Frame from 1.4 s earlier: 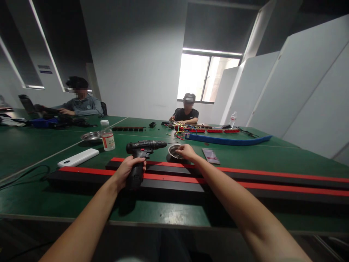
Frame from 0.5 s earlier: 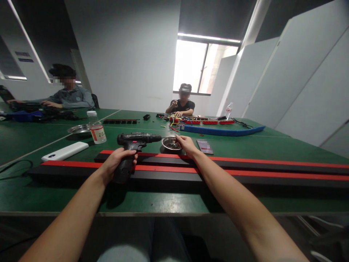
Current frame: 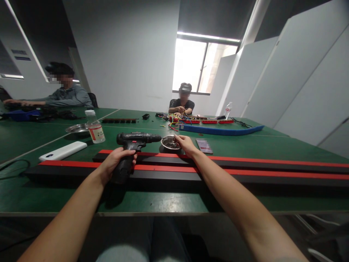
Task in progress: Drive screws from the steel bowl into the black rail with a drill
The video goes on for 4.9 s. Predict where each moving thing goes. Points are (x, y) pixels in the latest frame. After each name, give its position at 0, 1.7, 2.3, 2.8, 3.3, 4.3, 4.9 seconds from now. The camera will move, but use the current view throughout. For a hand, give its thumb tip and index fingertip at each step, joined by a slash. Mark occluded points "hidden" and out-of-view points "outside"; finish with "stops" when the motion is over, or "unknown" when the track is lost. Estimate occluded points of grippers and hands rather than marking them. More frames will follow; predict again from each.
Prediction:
black cordless drill: (131, 148) hidden (146, 120) (151, 119) (149, 118) (142, 126) (126, 132)
long black rail with red strip: (213, 162) (213, 162) (213, 162) (213, 162) (213, 162) (217, 162) (231, 163)
right hand: (174, 135)/(173, 141) (172, 141)/(173, 143) (160, 154)/(163, 156) (160, 154)/(161, 156) (163, 147)/(162, 147) (154, 165)/(161, 159) (181, 166)/(184, 161)

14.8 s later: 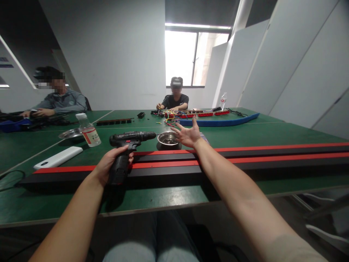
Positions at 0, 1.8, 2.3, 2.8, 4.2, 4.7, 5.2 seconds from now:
black cordless drill: (125, 146) (123, 146) (112, 135) (99, 122) (116, 121) (107, 127) (116, 136)

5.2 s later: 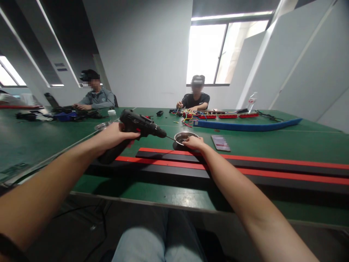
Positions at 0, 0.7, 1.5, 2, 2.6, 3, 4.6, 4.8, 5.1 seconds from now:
black cordless drill: (138, 133) (145, 142) (146, 143) (146, 143) (146, 142) (145, 143) (110, 135) (116, 140) (124, 135)
right hand: (182, 143)/(185, 146) (184, 135)/(184, 137) (184, 131)/(185, 136) (184, 132)/(185, 136) (185, 134)/(185, 138) (184, 133)/(185, 137) (172, 155)/(173, 156) stops

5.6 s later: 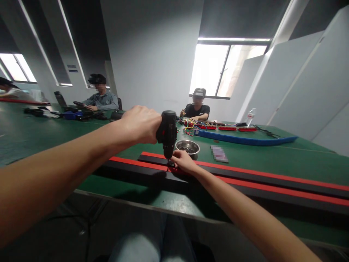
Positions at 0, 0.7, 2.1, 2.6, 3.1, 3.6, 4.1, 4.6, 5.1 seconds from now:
black cordless drill: (165, 132) (169, 132) hidden (138, 143) (137, 144) (137, 146) (138, 147) (132, 145) (124, 142)
long black rail with red strip: (195, 183) (195, 183) (195, 183) (195, 183) (196, 182) (222, 187) (241, 190) (250, 193) (252, 193)
right hand: (170, 158)/(170, 160) (169, 158)/(171, 159) (184, 144)/(183, 148) (183, 146)/(186, 155) (174, 181)/(186, 175) (200, 185)/(210, 180) (225, 188)/(229, 182) (241, 191)/(243, 185) (247, 193)/(249, 184)

